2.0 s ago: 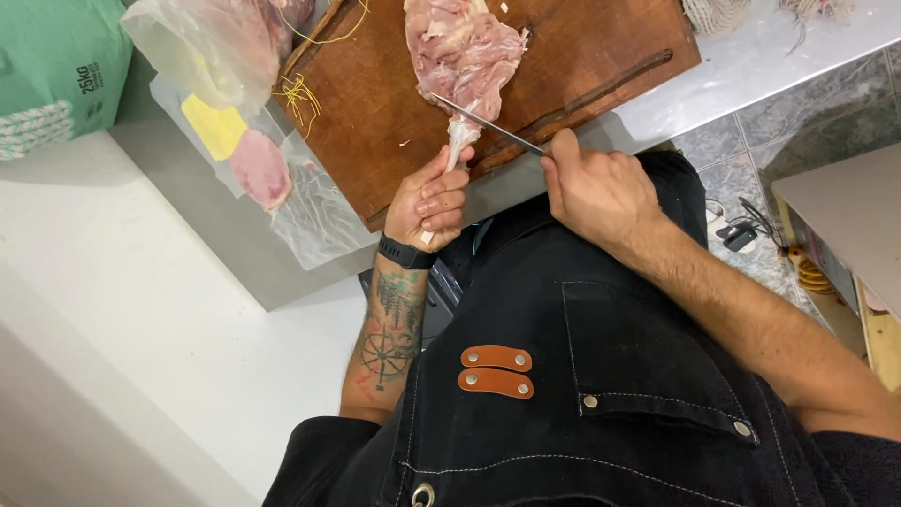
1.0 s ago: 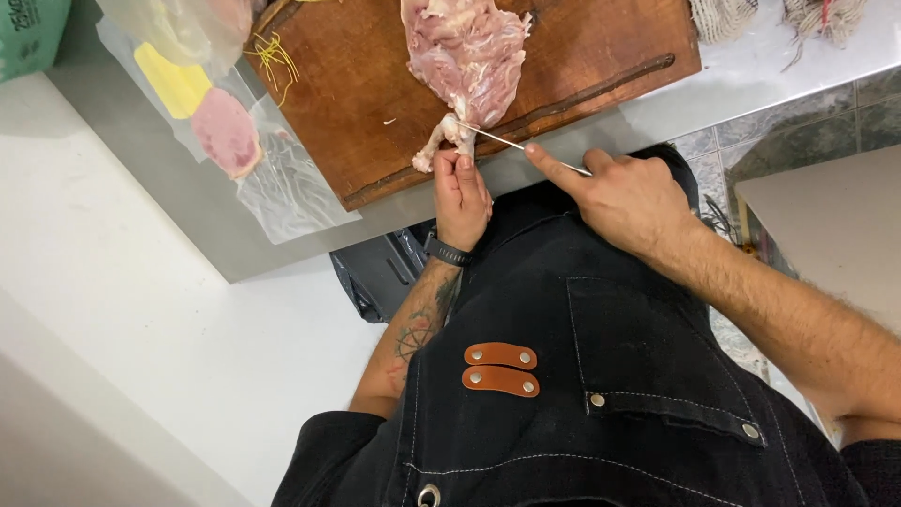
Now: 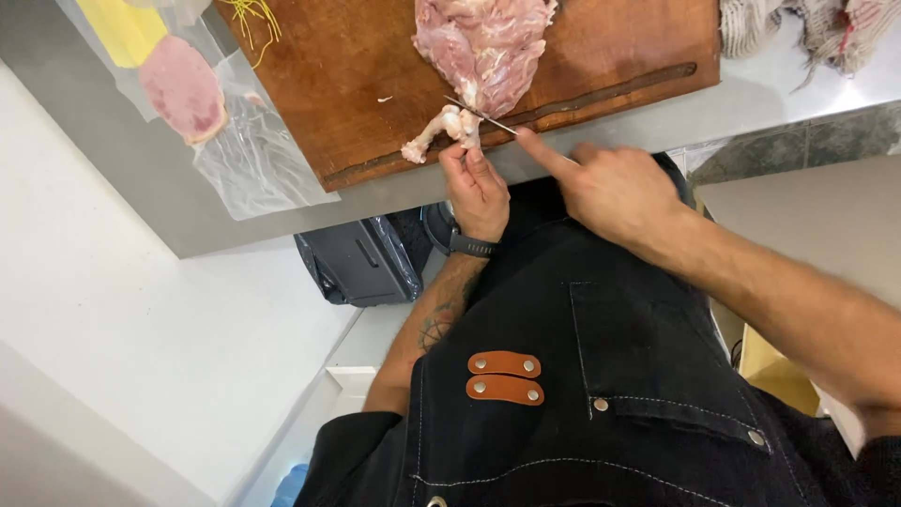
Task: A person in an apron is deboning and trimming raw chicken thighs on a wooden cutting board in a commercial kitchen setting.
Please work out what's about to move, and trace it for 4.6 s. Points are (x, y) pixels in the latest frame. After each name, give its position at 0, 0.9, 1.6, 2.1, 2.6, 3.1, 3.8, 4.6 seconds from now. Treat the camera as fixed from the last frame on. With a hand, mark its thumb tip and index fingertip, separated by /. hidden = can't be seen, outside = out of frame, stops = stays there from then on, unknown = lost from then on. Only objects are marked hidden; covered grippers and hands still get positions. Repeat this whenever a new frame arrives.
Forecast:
chicken leg bone: (448, 127) (96, 54) hidden hidden hidden hidden hidden hidden
dark-handled boning knife: (504, 128) (664, 23) outside outside stops
striped beige kitchen cloth: (805, 28) (805, 28) (805, 28) (805, 28) hidden hidden outside (820, 123)
left hand: (472, 153)/(473, 146) (128, 79)/(150, 89) outside outside outside outside (341, 173)/(336, 81) (715, 139)/(888, 135)
right hand: (565, 173)/(518, 133) (677, 93)/(689, 10) (632, 59)/outside outside outside outside (811, 10)/outside (869, 243)/outside

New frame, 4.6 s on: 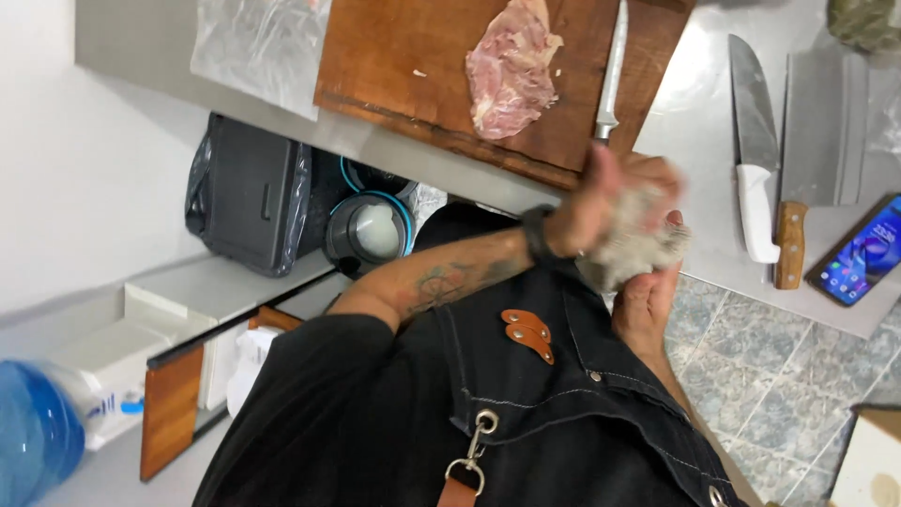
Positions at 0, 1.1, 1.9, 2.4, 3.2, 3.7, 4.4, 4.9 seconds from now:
raw chicken thigh meat: (511, 70) (511, 70) (511, 70) (502, 88) (417, 97) (501, 25) (507, 28) (523, 46)
dark-handled boning knife: (610, 99) (604, 98) (618, 97) (618, 98) (618, 98) (615, 111) (563, 133) (668, 129)
striped beige kitchen cloth: (636, 237) (700, 135) stops
left hand: (605, 165)/(665, 221) outside outside (484, 62)/(498, 50) (395, 62)/(392, 34) (472, 27)/(470, 17) (506, 93)/(504, 80) outside
right hand: (637, 283)/(679, 231) (567, 146)/(607, 119) (587, 140)/(619, 100) (504, 87)/(554, 20) (445, 108)/(448, 72) (594, 126)/(624, 108) (558, 154)/(563, 146) (629, 172)/(658, 139)

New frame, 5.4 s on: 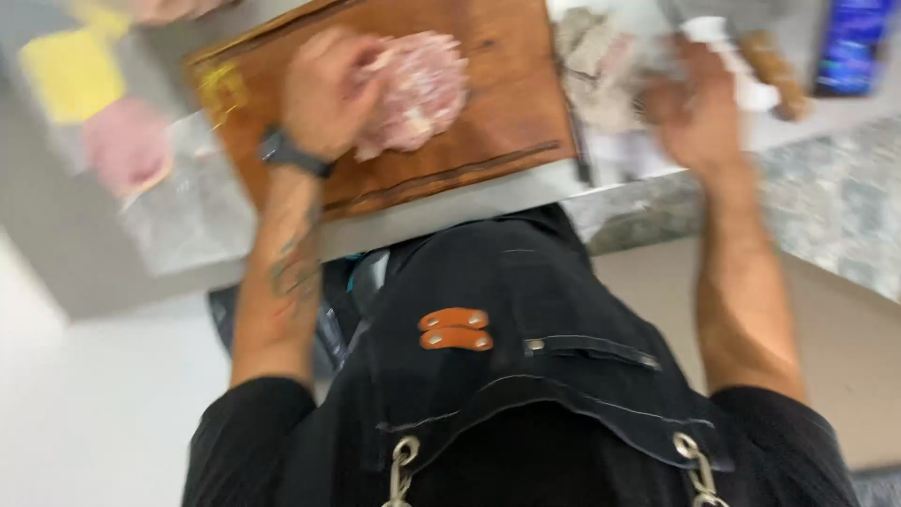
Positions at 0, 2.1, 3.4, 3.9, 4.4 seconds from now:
white-handled chef's knife: (697, 31) (468, 139) (481, 143) (487, 168) (479, 159)
right hand: (661, 86)/(661, 56) (476, 161)/(452, 123) (506, 158)/(470, 118) (503, 178)/(466, 141) (554, 179)/(482, 152)

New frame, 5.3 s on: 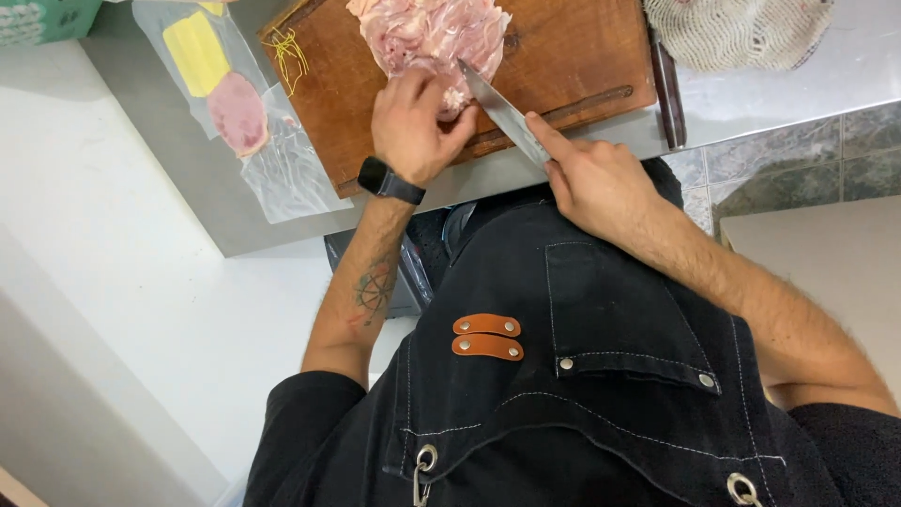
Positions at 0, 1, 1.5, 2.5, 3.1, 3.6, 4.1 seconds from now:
raw chicken thigh meat: (434, 35) (437, 45) (435, 42) (424, 53) (426, 39) (431, 34) (434, 38)
white-handled chef's knife: (532, 144) (513, 148) (494, 139) (488, 154) (486, 173) (476, 173) (482, 167)
left hand: (463, 102)/(446, 82) (446, 97)/(435, 97) (434, 99)/(434, 96) (436, 107)/(427, 68) (434, 93)/(425, 84) (433, 92)/(415, 78) (441, 94)/(426, 76)
right hand: (553, 168)/(532, 112) (531, 162)/(508, 108) (509, 155)/(490, 97) (496, 179)/(504, 115) (495, 194)/(493, 133) (485, 193)/(482, 134) (490, 199)/(495, 135)

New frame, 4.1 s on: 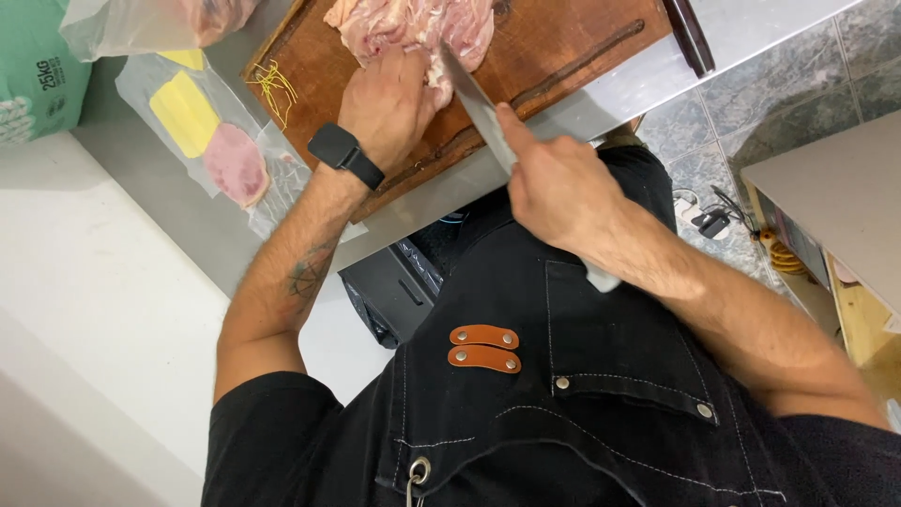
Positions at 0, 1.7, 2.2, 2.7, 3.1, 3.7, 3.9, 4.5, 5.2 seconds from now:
raw chicken thigh meat: (420, 28) hidden hidden (441, 51) (396, 36) (389, 54) stops
white-handled chef's knife: (500, 144) (505, 108) (531, 116) (565, 98) (482, 119) (481, 111) (491, 135) (494, 132) (499, 135)
right hand: (516, 174)/(507, 107) (539, 128)/(493, 81) (543, 127)/(509, 81) (596, 114)/(545, 64) (512, 145)/(498, 125) (510, 157)/(501, 138) (515, 171)/(512, 162) (513, 174)/(511, 163) (512, 180)/(526, 166)

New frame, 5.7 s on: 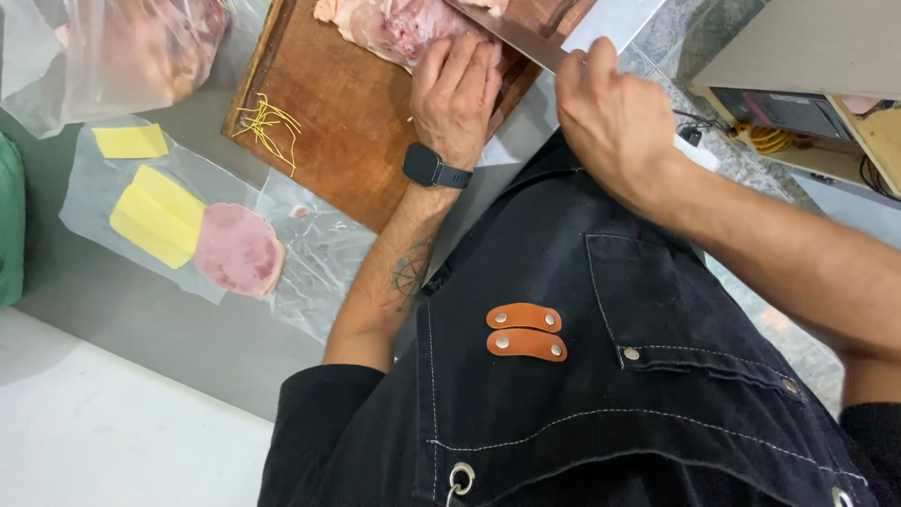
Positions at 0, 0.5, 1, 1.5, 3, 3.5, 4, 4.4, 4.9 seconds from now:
raw chicken thigh meat: (401, 24) (424, 1) outside outside outside outside (452, 8) (486, 9) (555, 42)
white-handled chef's knife: (556, 62) (626, 28) (659, 69) (680, 44) (650, 56) outside outside stops
left hand: (493, 50)/(487, 53) (489, 57)/(489, 55) (462, 11)/(464, 9) (460, 23)/(462, 21) (24, 70)/(46, 83) outside (445, 30)/(421, 8) (483, 36)/(450, 40) (572, 73)/(559, 78)
right hand: (594, 92)/(594, 80) (641, 72)/(647, 55) (632, 91)/(642, 100) (612, 93)/(618, 98) (633, 67)/(621, 64) outside outside outside outside/(600, 0)

